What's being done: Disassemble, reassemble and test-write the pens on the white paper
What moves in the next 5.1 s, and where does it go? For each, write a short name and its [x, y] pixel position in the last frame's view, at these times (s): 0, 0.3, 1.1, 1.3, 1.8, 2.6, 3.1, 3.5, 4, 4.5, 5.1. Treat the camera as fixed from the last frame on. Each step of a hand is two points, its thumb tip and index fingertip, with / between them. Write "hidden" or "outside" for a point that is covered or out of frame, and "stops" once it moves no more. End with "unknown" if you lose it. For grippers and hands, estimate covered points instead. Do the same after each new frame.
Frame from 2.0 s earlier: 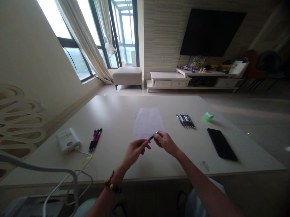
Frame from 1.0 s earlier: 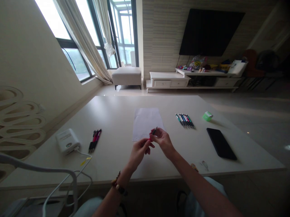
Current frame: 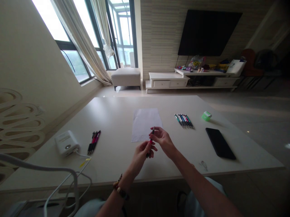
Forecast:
pink-red and black pen: [151, 142] [151, 142] [151, 144] [153, 147] [152, 152] [148, 151] [149, 151] [150, 152] [146, 150] [147, 149] [144, 145]
black pen grip with silver tip: [153, 133] [153, 133] [153, 133] [156, 130] [161, 124] [162, 143] [162, 146] [164, 147] stops
thin pen ink refill: hidden hidden hidden [154, 139] [156, 139] [151, 138] [152, 138] [153, 139] [147, 136] [152, 136] [159, 149]
small metal pen spring: hidden hidden hidden hidden hidden hidden hidden [154, 135] [156, 143] [150, 149] [150, 149]
left hand: [152, 143]/[155, 145] [152, 142]/[156, 145] [152, 143]/[155, 147] [153, 144]/[156, 148] [154, 145]/[157, 150] [149, 144]/[152, 147] [150, 143]/[153, 147] [152, 144]/[154, 149] [148, 142]/[149, 146] [150, 142]/[151, 146] [147, 143]/[147, 143]
right hand: [152, 135]/[152, 129] [153, 134]/[152, 127] [150, 138]/[152, 132] [155, 133]/[155, 129] [161, 129]/[162, 124] [163, 146]/[165, 140] [160, 145]/[162, 142] [156, 133]/[156, 134] [157, 142]/[160, 145] [154, 133]/[154, 135] [158, 142]/[159, 145]

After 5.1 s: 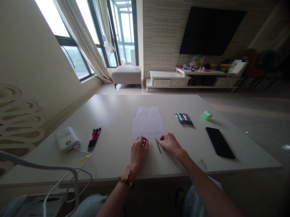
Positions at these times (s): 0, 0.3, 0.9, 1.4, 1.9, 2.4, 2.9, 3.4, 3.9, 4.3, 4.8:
pink-red and black pen: [144, 142] [142, 141] [144, 148] [144, 148] [144, 148] [144, 145] [143, 142] [138, 143] [142, 153] [142, 153] [130, 153]
thin pen ink refill: [159, 146] [157, 146] [157, 146] [157, 146] [157, 146] [157, 145] [155, 139] [158, 130] [147, 138] [147, 141] [133, 139]
small metal pen spring: [152, 145] [152, 145] [152, 145] [152, 145] [152, 145] [152, 145] [152, 145] [152, 145] [149, 144] [148, 144] [146, 144]
left hand: [147, 141]/[147, 141] [146, 138]/[145, 138] [154, 166]/[153, 175] [175, 208]/[176, 209] [165, 193]/[167, 194] [144, 148]/[141, 147] [143, 140]/[141, 144] [139, 145]/[139, 146] [144, 155]/[144, 153] [144, 153]/[146, 150] [132, 148]/[136, 151]
right hand: [158, 140]/[159, 143] [163, 135]/[164, 139] [170, 163]/[169, 170] [167, 206]/[161, 204] [160, 196]/[153, 193] [159, 153]/[161, 151] [154, 145]/[156, 145] [157, 135]/[156, 135] [146, 145]/[146, 144] stops

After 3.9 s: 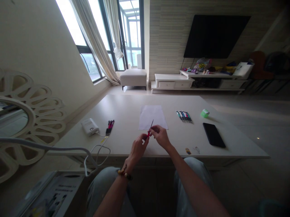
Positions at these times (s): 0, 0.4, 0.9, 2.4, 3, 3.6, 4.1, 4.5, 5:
pink-red and black pen: [147, 136] [147, 136] [138, 136] [146, 138] [145, 138] [148, 136] stops
black pen grip with silver tip: hidden hidden hidden hidden [160, 125] [152, 133] stops
thin pen ink refill: [151, 125] [151, 128] [140, 126] hidden [149, 132] hidden hidden hidden hidden
left hand: [148, 138]/[149, 138] [149, 137]/[150, 135] [140, 132]/[142, 136] [147, 136]/[148, 140] [147, 136]/[148, 140] [149, 137]/[150, 136] stops
right hand: [150, 129]/[150, 130] [150, 129]/[151, 131] [149, 131]/[151, 132] [148, 132]/[149, 126] [160, 123]/[159, 125] [151, 131]/[151, 132] [152, 132]/[155, 139] stops

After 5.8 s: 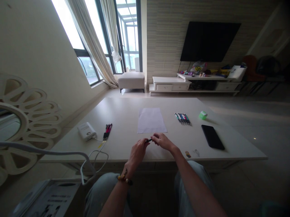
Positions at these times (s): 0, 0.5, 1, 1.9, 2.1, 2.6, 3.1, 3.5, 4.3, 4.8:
pink-red and black pen: [149, 140] [149, 140] [148, 138] [160, 126] [174, 123] [175, 126] [171, 123] [171, 124] [172, 123] [162, 123]
black pen grip with silver tip: [152, 139] [151, 138] [150, 137] [154, 129] [170, 126] [172, 129] [165, 123] [165, 127] [167, 127] hidden
left hand: [148, 144]/[149, 142] [148, 143]/[149, 141] [147, 140]/[148, 138] [153, 130]/[159, 132] [165, 140]/[166, 134] stops
right hand: [150, 136]/[153, 143] [150, 136]/[154, 143] [151, 133]/[155, 141] [160, 124]/[159, 126] [182, 114]/[179, 119] [180, 115]/[177, 118] [165, 121]/[164, 123] [165, 125]/[164, 127] [166, 123]/[164, 124] [159, 126]/[160, 118]

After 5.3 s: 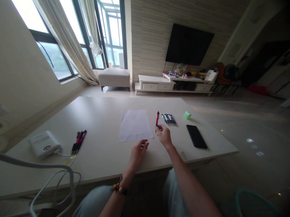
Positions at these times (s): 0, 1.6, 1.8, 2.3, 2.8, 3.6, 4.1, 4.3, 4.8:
purple and black pen: hidden [94, 138] [124, 130] [144, 137] [146, 141] [138, 144] stops
black pen grip with silver tip: hidden hidden hidden [137, 133] [149, 142] [145, 140] [143, 142] stops
left hand: [149, 143]/[149, 142] [100, 139]/[99, 145] [124, 137]/[125, 141] [145, 139]/[145, 134] [147, 145]/[147, 142] [140, 143]/[141, 144] [139, 145]/[141, 144] stops
right hand: [156, 127]/[156, 128] [160, 128]/[158, 128] [146, 139]/[142, 143] [148, 142]/[145, 142] [149, 137]/[152, 147] [142, 141]/[143, 144] [144, 141]/[144, 141] stops

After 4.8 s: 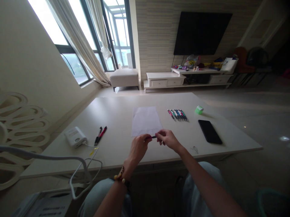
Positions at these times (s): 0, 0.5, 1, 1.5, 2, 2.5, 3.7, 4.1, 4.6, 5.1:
purple and black pen: [149, 138] [152, 138] [154, 141] [154, 143] [150, 143] [154, 145] [144, 146] [142, 137] [146, 142] [146, 142]
black pen grip with silver tip: [155, 137] [158, 132] [159, 131] [166, 123] [163, 136] [164, 140] stops
thin pen ink refill: hidden hidden hidden [159, 132] [154, 131] [157, 135] [160, 129] [158, 142] stops
small metal pen spring: hidden hidden hidden hidden hidden [158, 130] [152, 140] stops
left hand: [151, 139]/[153, 138] [155, 138]/[155, 139] [158, 137]/[158, 140] [158, 137]/[159, 141] [154, 136]/[155, 139] [158, 139]/[158, 143] [148, 136]/[150, 139] [148, 135]/[147, 137] [147, 133]/[146, 137] [164, 191]/[164, 188]
right hand: [155, 135]/[156, 136] [157, 133]/[159, 126] [157, 133]/[158, 127] [166, 125]/[167, 119] [162, 140]/[162, 134] [157, 131]/[157, 133] [158, 128]/[158, 130] [156, 136]/[157, 136] [162, 136]/[163, 140] outside

